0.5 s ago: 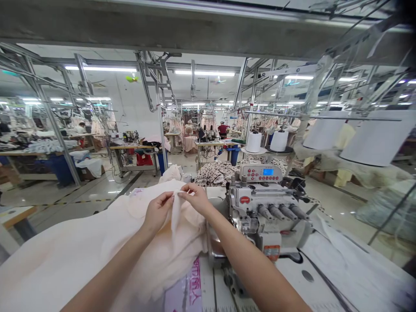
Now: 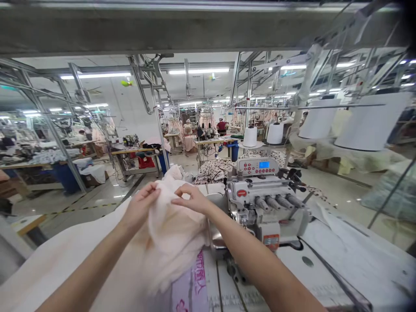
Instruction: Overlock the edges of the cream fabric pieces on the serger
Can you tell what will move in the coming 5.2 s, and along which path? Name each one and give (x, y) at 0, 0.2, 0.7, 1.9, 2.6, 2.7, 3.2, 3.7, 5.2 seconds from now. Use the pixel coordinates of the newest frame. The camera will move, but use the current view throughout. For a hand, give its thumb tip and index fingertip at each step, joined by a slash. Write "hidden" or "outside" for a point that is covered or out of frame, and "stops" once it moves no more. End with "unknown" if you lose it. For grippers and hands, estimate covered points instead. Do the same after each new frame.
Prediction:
cream fabric piece: (162, 227) (121, 238) outside (185, 286) (196, 290) (213, 296) (223, 291) (222, 296) (231, 302)
left hand: (164, 190)/(162, 190) (117, 177)/(113, 171) (75, 149)/(63, 141) (143, 182)/(139, 178) (225, 212)/(225, 216) (234, 229)/(234, 232) (250, 237)/(250, 240) (240, 229)/(239, 224) (235, 243)/(240, 232)
right hand: (172, 202)/(177, 201) (155, 240)/(163, 236) outside (226, 258)/(239, 266) unknown

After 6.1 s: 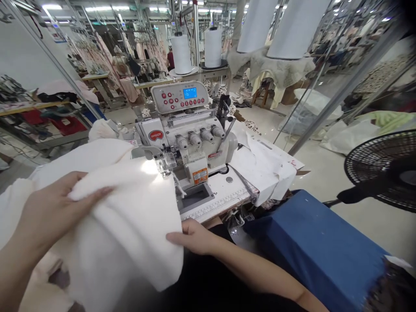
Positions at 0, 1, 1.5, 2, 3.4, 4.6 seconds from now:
cream fabric piece: (127, 225) (119, 210) (112, 198) (108, 198) (107, 195) (101, 196)
left hand: (108, 181)/(92, 180) (157, 203)/(170, 187) (159, 206)/(170, 191) (162, 203)/(169, 185) (163, 199)/(172, 186) (148, 241)/(158, 233)
right hand: (169, 237)/(166, 245) (160, 240)/(162, 234) (161, 228)/(160, 213) (160, 229)/(158, 209) (160, 220)/(170, 224) (174, 241)/(160, 241)

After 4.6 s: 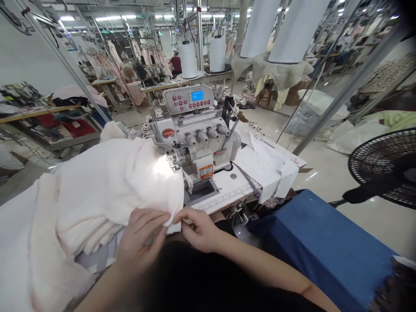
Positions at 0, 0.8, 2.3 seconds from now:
cream fabric piece: (124, 184) (120, 189) (101, 174)
left hand: (163, 224)/(172, 217) (167, 230)/(175, 226) (163, 173)/(163, 171)
right hand: (184, 226)/(173, 225) (180, 229)/(175, 230) (183, 179)/(177, 180)

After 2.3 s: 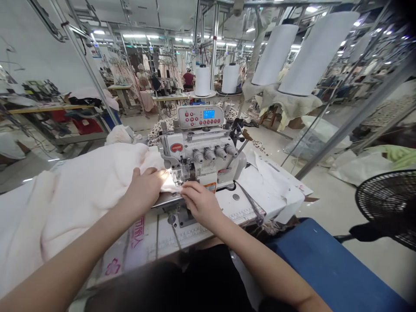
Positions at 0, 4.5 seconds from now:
right hand: (186, 196)/(180, 196) (121, 160)/(124, 160)

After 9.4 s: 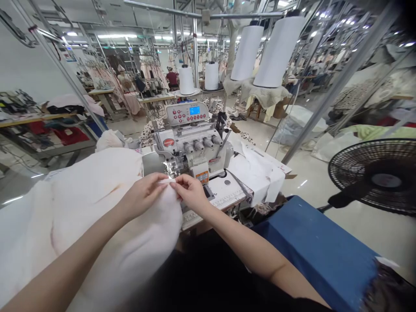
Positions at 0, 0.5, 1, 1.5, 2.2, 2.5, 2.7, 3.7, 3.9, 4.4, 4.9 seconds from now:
cream fabric piece: (133, 247) (140, 241) (143, 241) (146, 238) (149, 231) (148, 236) (153, 232) (147, 221) (146, 222) (138, 225) (139, 215)
left hand: (166, 185)/(168, 179) (170, 179)/(170, 180) (167, 175)/(165, 172) (167, 176)/(166, 174) (168, 176)/(167, 174) (166, 184)/(166, 185) (165, 184)/(167, 185) (151, 185)/(139, 172) (137, 218)/(131, 203) (117, 205)/(108, 196) (125, 177)/(114, 169)
right hand: (171, 185)/(174, 187) (182, 190)/(173, 185) (184, 185)/(175, 180) (183, 193)/(183, 186) (178, 207)/(182, 199) (173, 216)/(184, 219) (177, 219)/(193, 222) (180, 215)/(182, 213) (175, 226)/(181, 227) (180, 244)/(181, 243) (175, 226)/(179, 224)

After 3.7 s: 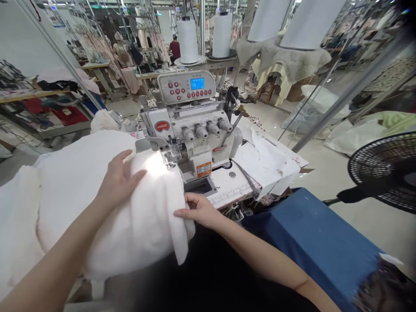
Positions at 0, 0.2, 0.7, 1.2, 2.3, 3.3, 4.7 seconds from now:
cream fabric piece: (136, 221) (137, 220) (125, 225) (125, 216) (120, 201) (117, 188) (116, 182)
left hand: (143, 178)/(129, 161) (127, 214)/(122, 196) (102, 200)/(94, 188) (107, 169)/(95, 158) (155, 185)/(156, 169) (163, 192)/(176, 180) (157, 228)/(166, 216)
right hand: (175, 217)/(177, 212) (169, 228)/(177, 228) (172, 253)/(175, 248) (169, 228)/(174, 224) (169, 212)/(183, 215) (168, 210)/(177, 216) (172, 234)/(173, 239)

